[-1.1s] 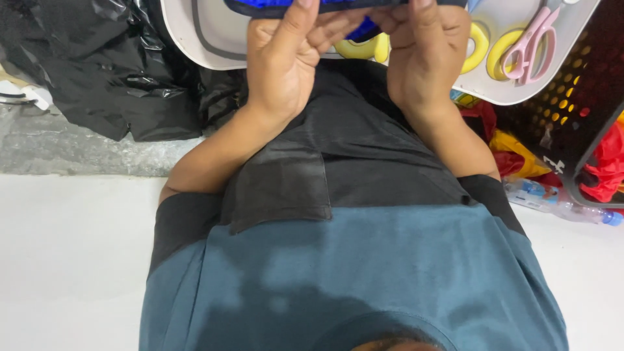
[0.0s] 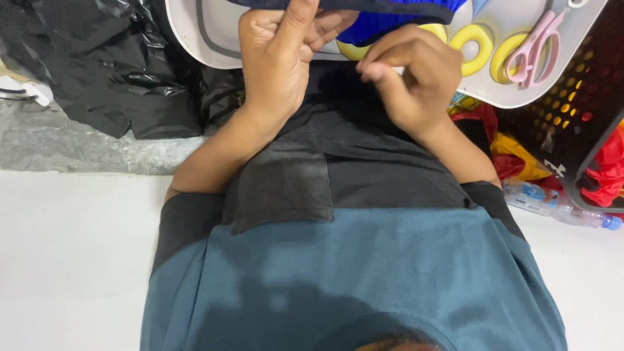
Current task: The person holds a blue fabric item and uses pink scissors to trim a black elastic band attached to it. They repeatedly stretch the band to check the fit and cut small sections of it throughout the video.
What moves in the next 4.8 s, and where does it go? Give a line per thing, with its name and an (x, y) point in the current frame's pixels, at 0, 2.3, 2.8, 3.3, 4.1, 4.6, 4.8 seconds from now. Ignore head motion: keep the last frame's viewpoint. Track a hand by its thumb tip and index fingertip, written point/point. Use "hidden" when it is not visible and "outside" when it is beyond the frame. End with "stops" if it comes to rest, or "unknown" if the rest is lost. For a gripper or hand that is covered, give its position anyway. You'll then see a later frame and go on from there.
blue fabric item with black elastic trim: (390, 15) outside (338, 9) outside outside outside (385, 4)
left hand: (307, 3)/(312, 53) (196, 3)/outside unknown
right hand: (359, 61)/(376, 71) (388, 3)/outside outside outside outside/(526, 8) (464, 12)/(489, 24) (440, 21)/(463, 21)

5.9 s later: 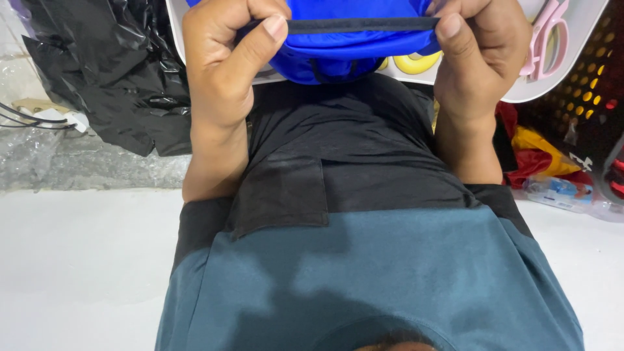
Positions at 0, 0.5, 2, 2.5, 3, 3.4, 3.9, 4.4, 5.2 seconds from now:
blue fabric item with black elastic trim: (346, 24) (346, 27) (346, 18) (346, 15) (332, 15) (343, 14) (345, 15) (347, 17) (349, 28)
left hand: (279, 28)/(288, 35) (320, 30)/(315, 26) outside/(280, 25) (281, 12)/(277, 35) (298, 13)/(297, 36) (285, 12)/(285, 37) (291, 14)/(290, 36) (278, 6)/(283, 31) (303, 3)/(305, 8)
right hand: (447, 21)/(441, 22) (378, 39)/(411, 9) (437, 16)/(435, 35) (445, 18)/(446, 35) (373, 17)/(385, 22) (446, 10)/(434, 31) (447, 18)/(437, 34) (406, 23)/(415, 28) (424, 8)/(423, 6)

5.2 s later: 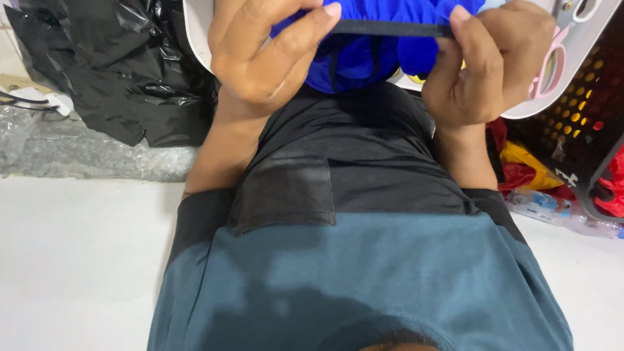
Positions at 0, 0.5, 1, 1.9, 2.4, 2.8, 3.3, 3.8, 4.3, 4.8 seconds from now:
blue fabric item with black elastic trim: (375, 34) (389, 38) (389, 38) (369, 34) (380, 33) (377, 34) (378, 34) (390, 31) (387, 32) (391, 17)
left hand: (334, 5)/(340, 10) (328, 18)/(335, 17) (317, 20)/(332, 6) (362, 47)/(338, 54) (332, 27)/(341, 34) (305, 22)/(311, 42) (310, 21)/(318, 42) (376, 41)/(392, 40) (358, 30)/(353, 47) (377, 39)/(389, 28)
right hand: (447, 23)/(448, 21) (516, 11)/(508, 15) (499, 10)/outside (444, 28)/(454, 27) (432, 31)/(439, 30) (471, 27)/(466, 48) (474, 31)/(465, 46) (426, 36)/(434, 43) (381, 63)/(425, 76) (390, 52)/(401, 56)

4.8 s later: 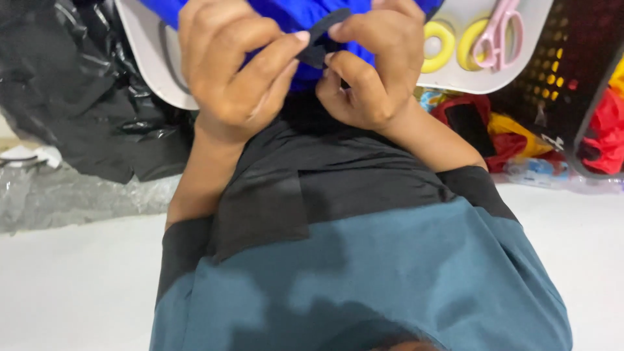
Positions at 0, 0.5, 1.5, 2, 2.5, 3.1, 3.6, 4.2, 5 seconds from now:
blue fabric item with black elastic trim: (312, 20) (298, 35) (316, 27) (319, 29) (325, 29) (312, 13) (305, 16) stops
black thread snips: hidden hidden hidden hidden hidden (332, 44) (321, 45) (319, 47) (318, 50)
left hand: (303, 45)/(306, 34) (281, 47)/(291, 41) (270, 41)/(250, 18) (284, 48)/(259, 22) (284, 38)/(271, 17) (285, 39)/(263, 19) (290, 42)/(272, 32) (293, 44)/(276, 41) (293, 52)/(273, 48)
right hand: (326, 52)/(335, 55) (336, 22)/(341, 9) outside unknown

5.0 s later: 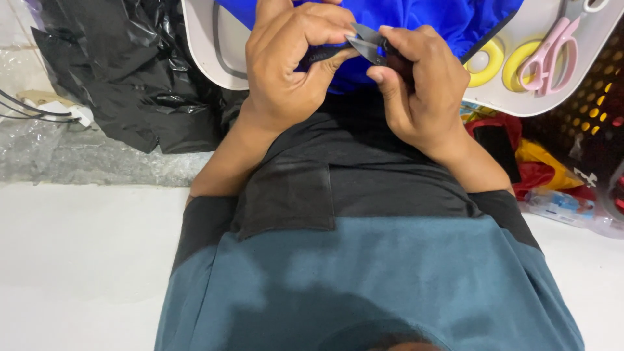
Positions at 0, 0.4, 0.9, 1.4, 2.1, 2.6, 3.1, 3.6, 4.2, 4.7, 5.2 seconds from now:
blue fabric item with black elastic trim: (385, 18) (380, 18) (382, 22) (384, 25) (387, 25) (386, 17) (384, 16) (391, 15) (390, 1) outside (388, 6)
black thread snips: (382, 51) (398, 50) (383, 55) (383, 54) (384, 53) (422, 42) (398, 58) (386, 57) stops
left hand: (360, 48)/(344, 42) (364, 48)/(347, 41) (362, 46)/(348, 43) (364, 50)/(348, 44) (363, 48)/(351, 43) (368, 46)/(344, 41) (367, 47)/(340, 41) (372, 45)/(350, 43) (373, 42)/(360, 38) (366, 45)/(359, 47) (374, 46)/(363, 39)
right hand: (368, 62)/(386, 31) (381, 62)/(396, 29) (369, 64)/(387, 34) (371, 62)/(386, 35) (373, 67)/(387, 36) (415, 58)/(428, 26) (390, 69)/(402, 35) (376, 68)/(393, 37) (379, 71)/(393, 36) (374, 69)/(388, 38) (383, 68)/(393, 37)

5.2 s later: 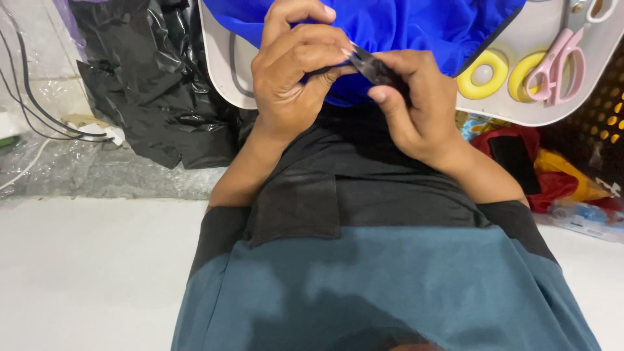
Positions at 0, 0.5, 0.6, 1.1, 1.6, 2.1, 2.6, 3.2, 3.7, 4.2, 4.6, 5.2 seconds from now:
blue fabric item with black elastic trim: (371, 29) (374, 30) (374, 31) (375, 31) (377, 32) (377, 34) (372, 22) (373, 12) (370, 13) (377, 14) (381, 18) (383, 22)
black thread snips: (375, 71) (376, 69) (374, 68) (379, 66) (386, 70) (405, 71) (401, 57) (397, 54) (395, 72) (374, 59) stops
left hand: (361, 64)/(350, 59) (361, 64)/(347, 60) (362, 64)/(346, 61) (365, 65)/(349, 61) (363, 69)/(347, 63) (346, 65)/(335, 52) (343, 61)/(338, 50) (346, 60)/(334, 52) (341, 54)/(323, 53) (354, 61)/(334, 63) (358, 63)/(340, 63) (359, 66)/(340, 65)
right hand: (375, 83)/(383, 55) (369, 83)/(384, 53) (367, 83)/(382, 53) (375, 78)/(387, 53) (379, 82)/(392, 55) (399, 88)/(408, 54) (397, 78)/(407, 41) (392, 74)/(398, 39) (388, 82)/(399, 49) (368, 75)/(383, 44) (373, 72)/(386, 46) (372, 75)/(386, 48)

